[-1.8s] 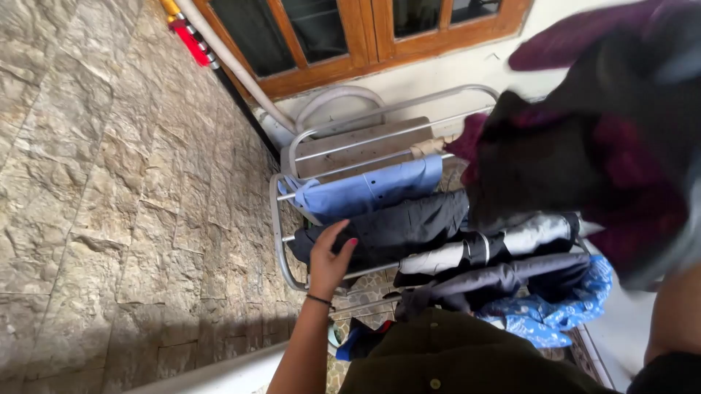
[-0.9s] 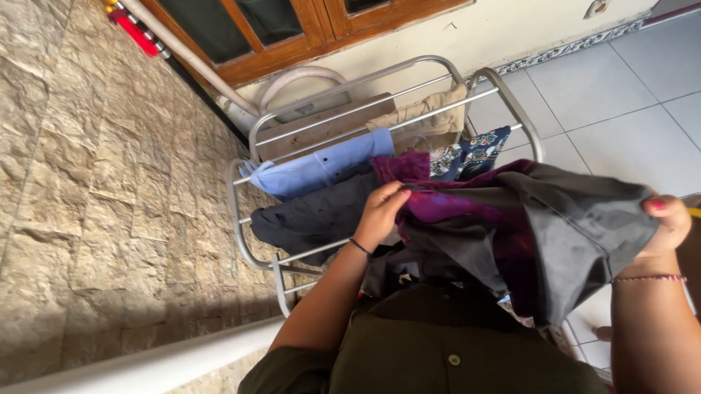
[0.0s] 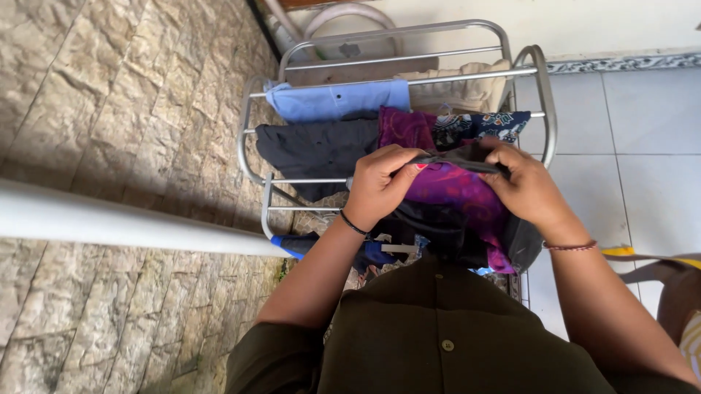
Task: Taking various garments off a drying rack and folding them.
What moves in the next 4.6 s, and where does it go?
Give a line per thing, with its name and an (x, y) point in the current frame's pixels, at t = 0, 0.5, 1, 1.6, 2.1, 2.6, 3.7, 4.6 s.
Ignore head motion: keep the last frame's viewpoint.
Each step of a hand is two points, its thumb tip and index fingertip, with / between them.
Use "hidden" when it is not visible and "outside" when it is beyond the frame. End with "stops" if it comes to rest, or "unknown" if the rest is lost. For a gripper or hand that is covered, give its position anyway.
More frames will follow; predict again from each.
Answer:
purple patterned jacket with black lining: (460, 197) (493, 206) (501, 191) (468, 192) (474, 198) (479, 201) (473, 215) (458, 202)
left hand: (421, 161)/(428, 158) (383, 158)/(390, 154) (375, 152)/(377, 125) (423, 226)/(421, 207) (415, 205)/(419, 207) (414, 214)/(422, 212) (429, 225)/(428, 215) (390, 191)/(402, 193)
right hand: (482, 176)/(483, 168) (601, 166)/(601, 172) (653, 136)/(647, 135) (449, 216)/(440, 208) (437, 229)/(439, 220) (440, 225)/(441, 203) (451, 220)/(444, 202) (403, 198)/(404, 179)

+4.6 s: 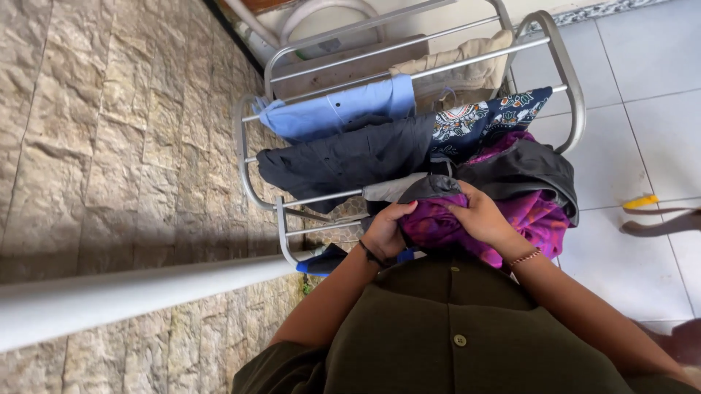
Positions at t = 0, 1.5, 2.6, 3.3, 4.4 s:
purple patterned jacket with black lining: (498, 202) (461, 213) (460, 197) (450, 208) (450, 190)
left hand: (421, 202)/(432, 199) (353, 182)/(357, 180) (333, 191)/(317, 167) (430, 170)/(437, 168) (419, 154)/(421, 151)
right hand: (439, 208)/(434, 187) (484, 255)/(486, 258) (559, 133)/(553, 131) (462, 194)/(491, 141) (437, 208)/(446, 217)

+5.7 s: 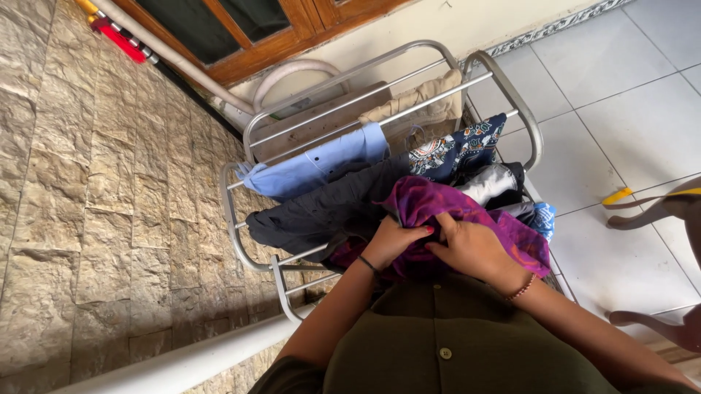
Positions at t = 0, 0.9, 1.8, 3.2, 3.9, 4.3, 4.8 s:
purple patterned jacket with black lining: (455, 217) (451, 218) (445, 216) (461, 234) (423, 220) (415, 212) (385, 231)
left hand: (437, 225)/(417, 202) (431, 216)/(412, 202) (415, 207)/(423, 207) (366, 210)/(367, 205) (311, 197)/(340, 155) (270, 231)/(298, 114) outside/(118, 288)
right hand: (435, 248)/(436, 212) (435, 237)/(441, 226) (440, 228)/(433, 234) (679, 199)/(661, 195) (393, 278)/(389, 251) (384, 314)/(358, 298) (482, 231)/(477, 227)

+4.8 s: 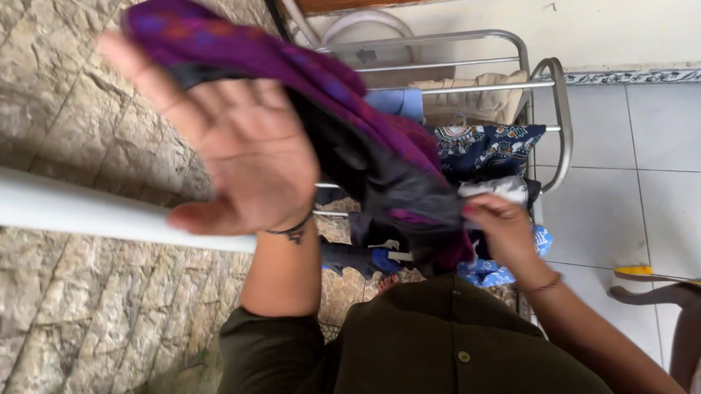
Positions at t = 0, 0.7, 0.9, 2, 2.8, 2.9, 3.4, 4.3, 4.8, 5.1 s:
purple patterned jacket with black lining: (367, 148) (432, 200) (448, 193) (420, 213) (422, 213) (422, 209) (429, 215) (425, 199) (437, 209) (438, 211)
left hand: (161, 221)/(126, 47) (290, 178)/(264, 121) (367, 175)/(332, 140) (362, 226)/(360, 217) (379, 248)/(380, 242) (391, 243)/(391, 237) (385, 231)/(387, 228) (413, 208)/(413, 208) (455, 231)/(450, 227) (457, 232)/(452, 229)
right hand: (466, 211)/(463, 205) (619, 129)/(608, 114) (581, 140)/(573, 127) (474, 259)/(477, 237) (488, 242)/(500, 244) (465, 256)/(467, 247) (484, 276)/(479, 261) (452, 222)/(454, 212) (457, 240)/(447, 218) (459, 240)/(462, 227)

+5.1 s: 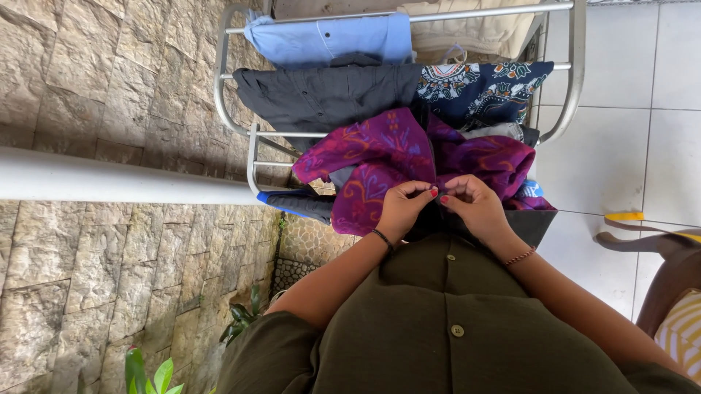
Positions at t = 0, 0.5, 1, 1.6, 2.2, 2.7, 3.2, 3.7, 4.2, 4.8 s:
left hand: (440, 191)/(436, 186) (426, 198)/(426, 192) (425, 201)/(424, 195) (427, 205)/(427, 201) (429, 200)/(428, 199) (431, 199)/(431, 198) (431, 200)/(432, 200) (429, 200)/(431, 199) (426, 199)/(428, 197) (397, 181)/(397, 173)
right hand: (442, 199)/(447, 185) (433, 196)/(436, 188) (434, 198)/(435, 193) (437, 196)/(436, 195) (442, 193)/(439, 193) (445, 193)/(440, 190) (443, 194)/(438, 190) (444, 194)/(437, 190) (443, 196)/(438, 190) (448, 188)/(446, 181)

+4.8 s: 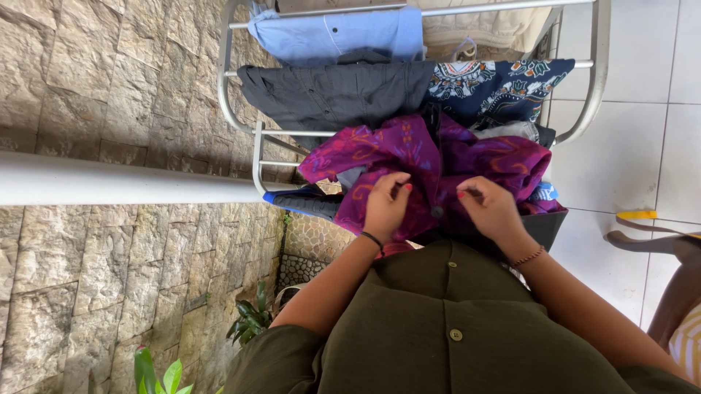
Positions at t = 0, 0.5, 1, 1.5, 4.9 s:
purple patterned jacket with black lining: (432, 177) (430, 181) (435, 181) (437, 193) outside
left hand: (408, 185)/(408, 177) (353, 150)/(344, 122) (353, 150)/(350, 131) (360, 151)/(361, 134) outside
right hand: (461, 193)/(459, 186) (516, 170)/(535, 137) (564, 189)/(561, 182) (542, 180)/(539, 177) unknown

